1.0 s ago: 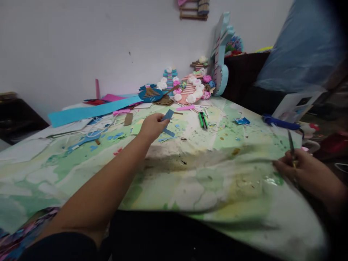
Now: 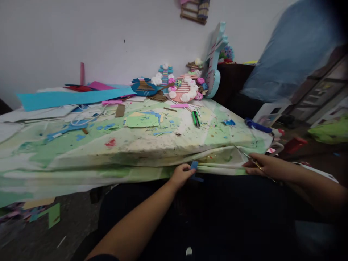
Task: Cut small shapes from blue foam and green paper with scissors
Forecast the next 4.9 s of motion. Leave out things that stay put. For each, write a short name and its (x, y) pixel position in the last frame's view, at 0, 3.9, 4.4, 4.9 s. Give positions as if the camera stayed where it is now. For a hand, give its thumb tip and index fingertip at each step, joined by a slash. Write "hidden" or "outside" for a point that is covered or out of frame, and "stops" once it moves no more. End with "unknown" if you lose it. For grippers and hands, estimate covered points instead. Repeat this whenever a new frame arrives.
gold-handled scissors: (256, 164) hidden hidden (226, 118)
L-shaped blue foam strip: (194, 170) hidden hidden (171, 115)

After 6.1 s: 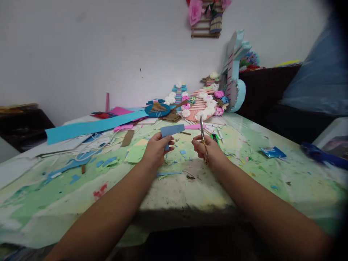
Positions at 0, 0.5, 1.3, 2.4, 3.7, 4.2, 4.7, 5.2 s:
gold-handled scissors: (203, 138) (206, 138) (211, 138) (189, 153) (190, 152) (189, 151) (211, 134) (221, 127)
L-shaped blue foam strip: (171, 131) (185, 143) (180, 143) (171, 134) (175, 139) (174, 139) (164, 155) hidden
small blue foam square: hidden hidden hidden hidden hidden (188, 134) (194, 156) (194, 156)
left hand: (174, 135)/(172, 136) (180, 141)/(179, 140) (179, 143)/(178, 142) (173, 136)/(170, 136) (178, 140)/(176, 140) (178, 140)/(174, 139) (165, 157)/(165, 145) (186, 154)/(185, 149)
right hand: (192, 140)/(194, 140) (194, 142)/(198, 139) (198, 138)/(201, 138) (177, 159)/(186, 154) (180, 154)/(187, 157) (180, 153)/(187, 157) (205, 133)/(201, 143) (213, 127)/(211, 136)

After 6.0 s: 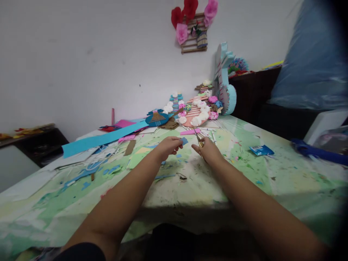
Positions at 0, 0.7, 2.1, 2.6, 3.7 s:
gold-handled scissors: (200, 142) (187, 156) (190, 167) stops
small blue foam square: (184, 141) (174, 144) (187, 155) (185, 153) (185, 154)
left hand: (184, 141)/(183, 146) (174, 144)/(176, 149) (189, 153)/(187, 153) (187, 155)/(186, 153) (186, 154)/(182, 151)
right hand: (193, 145)/(199, 144) (191, 156)/(189, 150) (190, 153)/(191, 154) (188, 153)/(190, 153) (186, 153)/(191, 148)

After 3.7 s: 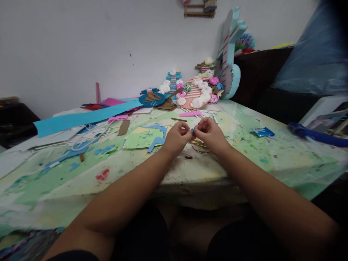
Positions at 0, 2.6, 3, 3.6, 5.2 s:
gold-handled scissors: (200, 145) (200, 145) (200, 145) (200, 145) (173, 139)
small blue foam square: (193, 132) (76, 252) (114, 194) (145, 143) (153, 150)
left hand: (194, 132)/(189, 130) (75, 257)/(81, 255) (120, 196)/(121, 200) (148, 148)/(145, 143) (154, 151)/(154, 151)
right hand: (194, 131)/(200, 126) (116, 257)/(123, 260) outside (210, 131)/(214, 127) (164, 142)/(174, 144)

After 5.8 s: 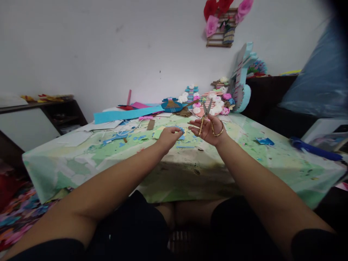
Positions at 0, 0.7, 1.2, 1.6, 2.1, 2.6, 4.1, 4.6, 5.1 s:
gold-handled scissors: (207, 117) (207, 122) (219, 123) (205, 135) (189, 146) (191, 148) (197, 140) (193, 146) (195, 146)
small blue foam square: (182, 130) hidden hidden (169, 126) (181, 135) (182, 136) (180, 137) (185, 140) (190, 143)
left hand: (184, 132)/(183, 133) (192, 133)/(193, 136) (160, 122)/(160, 124) (169, 126)/(167, 128) (181, 137)/(180, 140) (183, 140)/(183, 142) (183, 137)/(181, 139) (189, 139)/(187, 143) (191, 141)/(190, 142)
right hand: (207, 116)/(197, 123) (212, 119)/(197, 130) (219, 120)/(211, 130) (198, 133)/(203, 140) (182, 148)/(190, 152) (185, 150)/(192, 154) (191, 140)/(196, 149) (186, 149)/(193, 154) (189, 149)/(197, 155)

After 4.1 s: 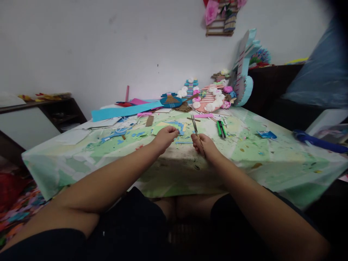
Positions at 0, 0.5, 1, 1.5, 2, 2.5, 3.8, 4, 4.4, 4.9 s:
gold-handled scissors: (196, 134) (191, 141) (194, 141) (206, 135) (208, 139) (210, 138) (213, 137) (213, 137) (206, 141) (196, 151)
small blue foam square: (179, 132) (183, 135) (188, 138) (193, 141) (196, 144) (195, 145) (199, 146) (198, 148) (192, 137) (195, 136)
left hand: (181, 131)/(179, 134) (187, 134)/(185, 138) (190, 135)/(188, 137) (195, 140)/(194, 141) (198, 144)/(197, 146) (198, 146)/(196, 148) (197, 152)/(197, 151) (198, 150)/(197, 148) (194, 137)/(192, 140) (197, 136)/(193, 141)
right hand: (190, 135)/(195, 144) (185, 144)/(192, 149) (188, 144)/(196, 150) (193, 144)/(199, 141) (195, 147)/(201, 144) (197, 146)/(201, 144) (200, 143)/(204, 141) (200, 144)/(204, 141) (195, 145)/(199, 148) (187, 153)/(190, 153)

